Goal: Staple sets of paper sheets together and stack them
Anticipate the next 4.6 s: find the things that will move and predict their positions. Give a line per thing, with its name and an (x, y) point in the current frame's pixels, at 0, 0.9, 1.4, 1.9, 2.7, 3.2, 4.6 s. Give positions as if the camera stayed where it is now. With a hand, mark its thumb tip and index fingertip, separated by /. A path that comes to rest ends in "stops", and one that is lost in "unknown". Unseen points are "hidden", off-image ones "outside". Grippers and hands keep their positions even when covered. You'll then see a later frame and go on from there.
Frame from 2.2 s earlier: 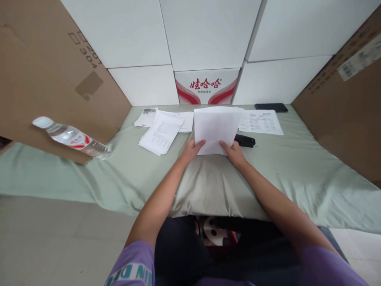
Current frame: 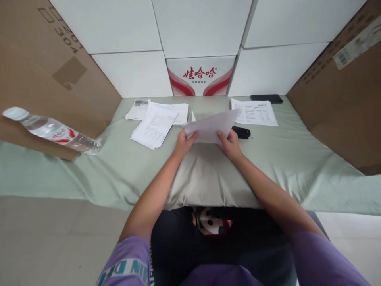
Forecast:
set of white paper sheets: (211, 127) (209, 126) (212, 130) (213, 130) (211, 131) (212, 131) (209, 138)
left hand: (199, 131)/(198, 129) (200, 130)/(200, 129) (204, 134)/(204, 132) (203, 132)/(205, 135) (198, 130)/(197, 138) (200, 130)/(195, 139) (197, 128)/(189, 140)
right hand: (219, 131)/(215, 129) (222, 128)/(217, 127) (225, 127)/(221, 127) (228, 126)/(222, 125) (226, 127)/(220, 128) (228, 127)/(221, 127) (224, 128)/(216, 128)

